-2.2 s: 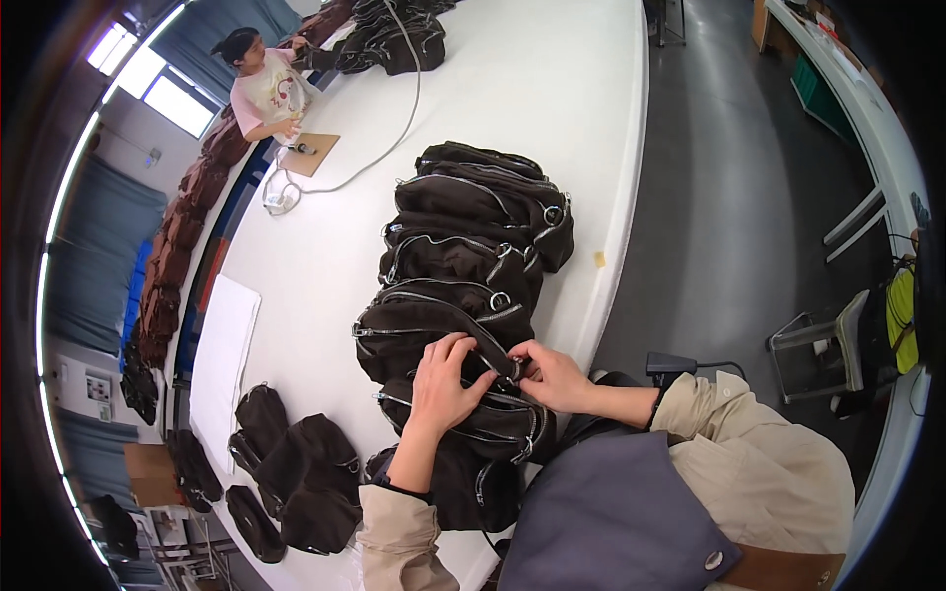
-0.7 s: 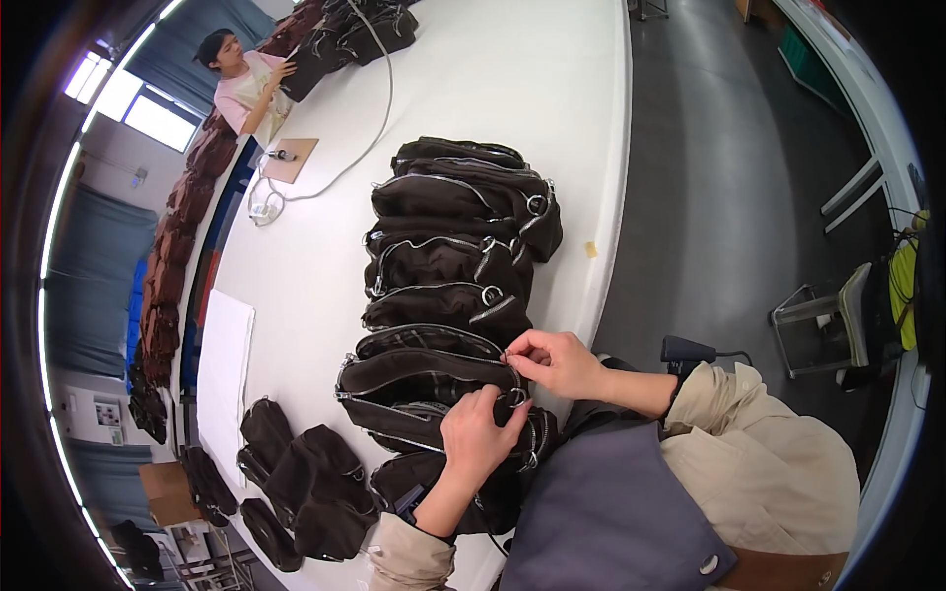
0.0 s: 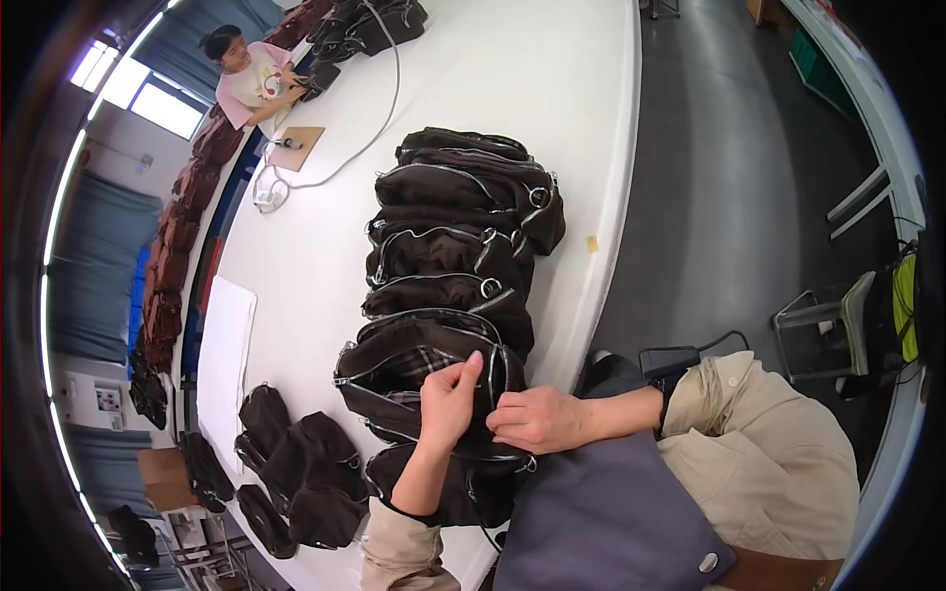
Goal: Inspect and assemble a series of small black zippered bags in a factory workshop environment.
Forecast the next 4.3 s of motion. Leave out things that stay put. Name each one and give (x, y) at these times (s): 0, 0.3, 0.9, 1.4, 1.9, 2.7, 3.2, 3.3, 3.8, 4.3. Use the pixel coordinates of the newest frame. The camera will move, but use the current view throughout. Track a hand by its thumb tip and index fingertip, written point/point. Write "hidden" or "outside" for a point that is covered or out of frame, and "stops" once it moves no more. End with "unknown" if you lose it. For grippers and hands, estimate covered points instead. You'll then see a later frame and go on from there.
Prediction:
black zippered bag: (421, 372) (410, 372) (473, 383) stops
black zippered bag: (446, 297) (446, 297) (440, 333) (438, 333) (442, 317) (407, 332) stops
black zippered bag: (448, 256) (448, 256) (448, 256) (448, 256) (448, 256) (445, 281) (452, 293) (452, 293) (455, 290) (450, 286)
left hand: (479, 358)/(472, 394) (485, 354)/(470, 325) (501, 380)/(464, 375) (483, 335)/(476, 384) (480, 293)/(468, 343) (490, 339)/(468, 331) (518, 336)/(483, 349) (520, 336)/(485, 348) (522, 331)/(491, 335) (503, 328)/(487, 322)
right hand: (499, 438)/(506, 432) (517, 355)/(525, 362) (510, 332)/(512, 333) (502, 328)/(507, 326) (509, 393)/(510, 386) (501, 298)/(504, 301) (529, 321)/(536, 329) (525, 320)/(533, 329) (537, 322)/(541, 331) (514, 300)/(512, 295)

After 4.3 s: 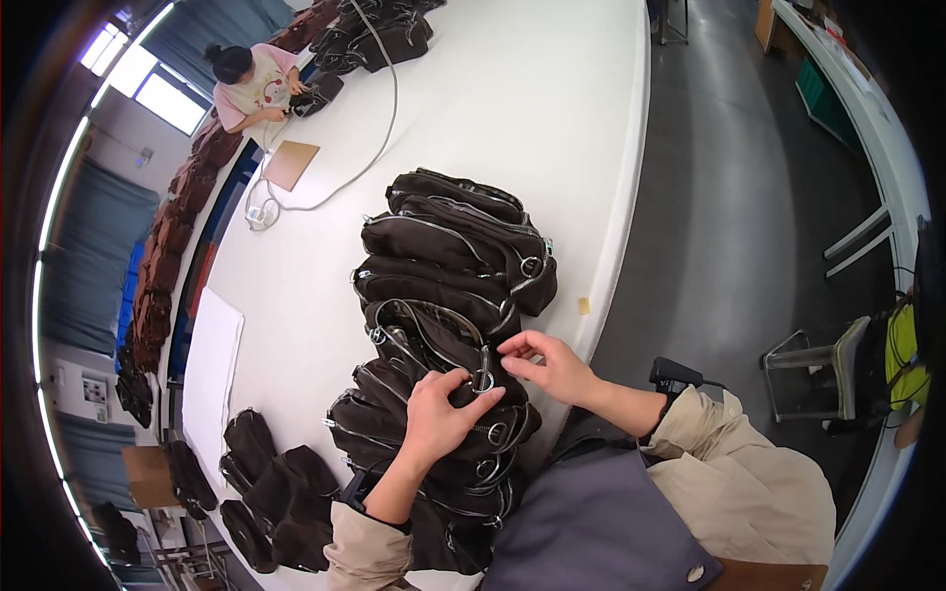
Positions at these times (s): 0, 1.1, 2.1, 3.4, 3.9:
black zippered bag: (436, 346) (424, 362) (470, 370) stops
black zippered bag: (435, 287) (403, 280) (433, 315) (474, 326) (474, 326)
black zippered bag: (440, 244) (440, 244) (440, 244) (441, 265) (445, 259)
black zippered bag: (480, 223) (480, 223) (480, 223) (496, 213) (492, 207)
left hand: (488, 392)/(472, 383) (476, 329)/(477, 284) (502, 373)/(475, 351) (472, 306)/(466, 285) (463, 245)/(456, 276)
right hand: (500, 366)/(498, 356) (506, 341)/(507, 353) (496, 327)/(499, 343) (532, 265)/(524, 258) (521, 245)/(514, 274)

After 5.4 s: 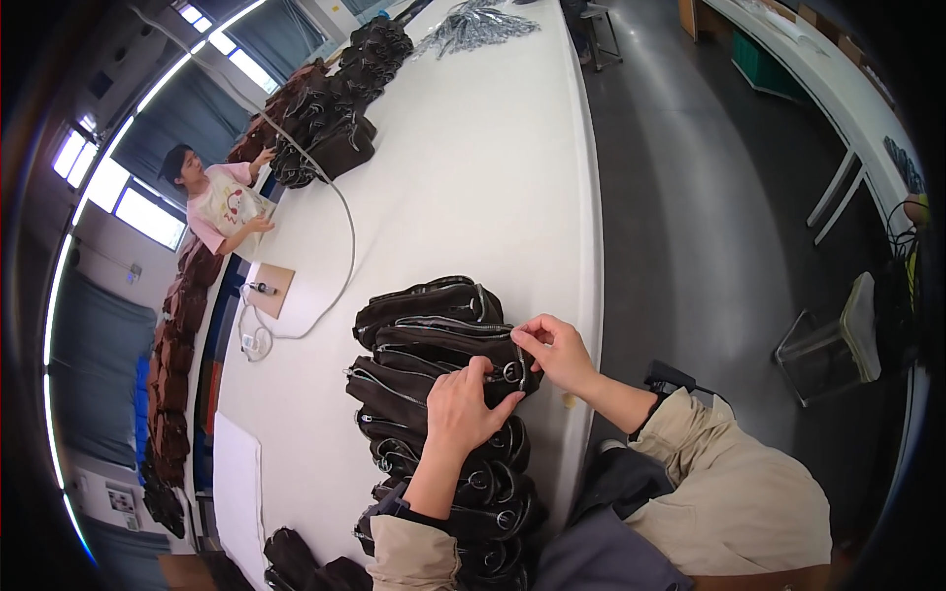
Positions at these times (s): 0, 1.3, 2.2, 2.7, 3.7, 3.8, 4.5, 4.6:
black zippered bag: (455, 353) (461, 359) (498, 379) (498, 379) (494, 332) (490, 328) (493, 308) (491, 313)
black zippered bag: (426, 307) (432, 305) (456, 304) (454, 299) (453, 289) (446, 291) (455, 279) (455, 281)
left hand: (518, 396)/(490, 388) (487, 352)/(469, 358) (498, 336)/(490, 347) (482, 321)/(479, 339) outside unknown
right hand: (515, 336)/(518, 335) (475, 308)/(475, 289) (508, 308)/(520, 314) (494, 329)/(506, 320) (426, 333)/(447, 301) (426, 340)/(447, 301) (453, 313)/(457, 280) (452, 315)/(457, 281)

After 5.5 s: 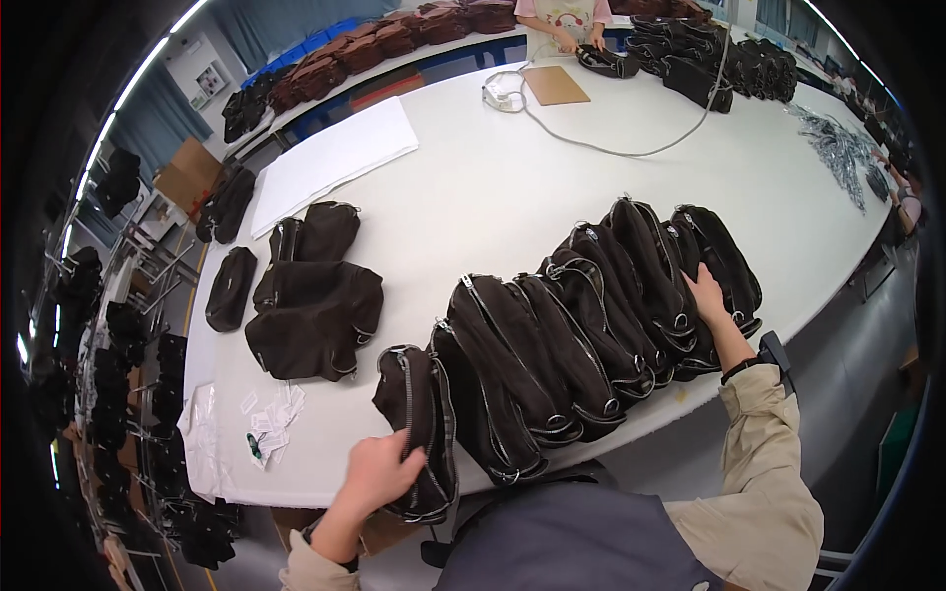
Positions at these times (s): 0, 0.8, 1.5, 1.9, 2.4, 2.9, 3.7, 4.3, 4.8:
black zippered bag: (418, 426) (515, 427) (613, 399) (658, 283) (672, 256) stops
black zippered bag: (480, 403) (486, 389) (576, 380) (619, 292) (630, 273) stops
black zippered bag: (514, 362) (456, 377) (533, 385) (588, 318) (613, 309) stops
black zippered bag: (569, 352) (429, 367) (508, 356) (559, 320) (573, 312) stops
black zippered bag: (602, 322) (427, 343) (472, 348) (533, 342) (548, 344) stops
black zippered bag: (628, 298) (426, 323) (437, 347) (516, 360) (536, 357) stops
black zippered bag: (653, 273) (462, 266) (426, 313) (495, 372) (511, 384) stops
black zippered bag: (687, 298) (426, 280) (404, 300) (465, 356) (463, 379) (463, 379) (463, 379) (461, 381) (454, 388)
black zippered bag: (721, 266) (391, 280) (387, 295) (436, 368) (439, 421) (431, 419) (433, 442) (424, 464) (424, 464)
left hand: (428, 451)/(422, 440) (615, 396)/(584, 371) (392, 328)/(369, 305) (454, 400)/(458, 397) (467, 489)/(471, 456) (492, 465)/(486, 445) (450, 515)/(439, 506) (495, 457)/(491, 428) (494, 429)/(459, 424)
right hand: (678, 272)/(695, 267) (443, 323)/(435, 312) (565, 485)/(597, 427) (660, 364)/(673, 325) (527, 486)/(530, 480) (487, 492)/(492, 486) (506, 470)/(509, 473) (518, 451)/(529, 427) (471, 467)/(464, 459)

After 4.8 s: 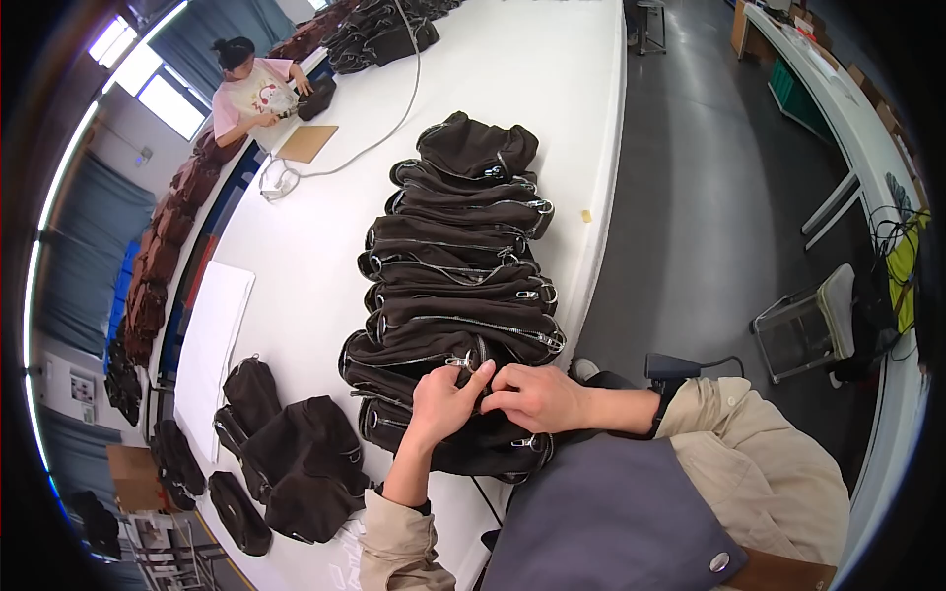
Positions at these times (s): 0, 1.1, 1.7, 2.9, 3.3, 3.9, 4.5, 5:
black zippered bag: (461, 295) (461, 295) (461, 295) (458, 312) (452, 309) (441, 305) (455, 321) (449, 321)
black zippered bag: (464, 327) (464, 327) (447, 341) (480, 359) stops
black zippered bag: (426, 369) (460, 398) stops
left hand: (487, 366)/(464, 396) (497, 395)/(490, 370) (500, 348)/(490, 361) (514, 344)/(501, 326) (495, 284)/(489, 302) (472, 265)/(483, 296) (503, 332)/(490, 338) (511, 337)/(504, 342)
right hand: (506, 410)/(492, 408) (586, 325)/(582, 319) (529, 371)/(521, 354) (551, 309)/(549, 305) (526, 306)/(521, 298) (511, 331)/(500, 322) (521, 307)/(528, 306) (476, 307)/(472, 296)

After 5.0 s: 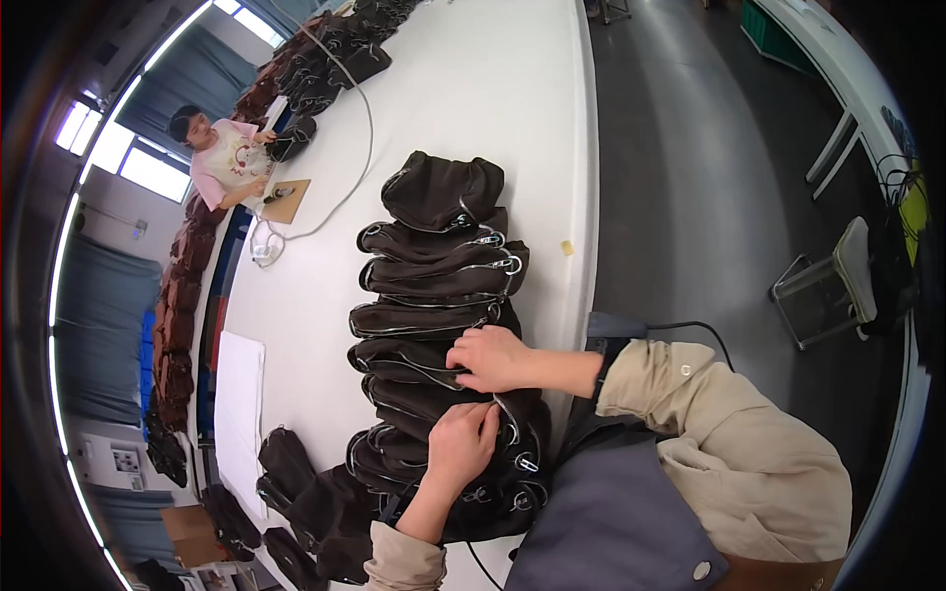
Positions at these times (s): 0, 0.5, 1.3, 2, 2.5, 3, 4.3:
black zippered bag: (429, 318) (429, 318) (429, 318) (429, 318) (430, 326) (418, 308) (405, 316)
black zippered bag: (426, 359) (415, 352) (415, 357) (424, 369) (454, 378) stops
black zippered bag: (436, 405) (464, 418) stops
left hand: (499, 409)/(494, 411) (498, 367)/(465, 358) (429, 340)/(447, 367) (447, 387)/(463, 398) (437, 403)/(433, 396) (471, 347)/(446, 330) (431, 322)/(445, 361)
right hand: (466, 374)/(460, 362) (439, 333)/(432, 322) (474, 385)/(464, 381) (454, 389)/(467, 380) (500, 343)/(502, 331) (438, 294)/(459, 306) (447, 336)/(460, 332)

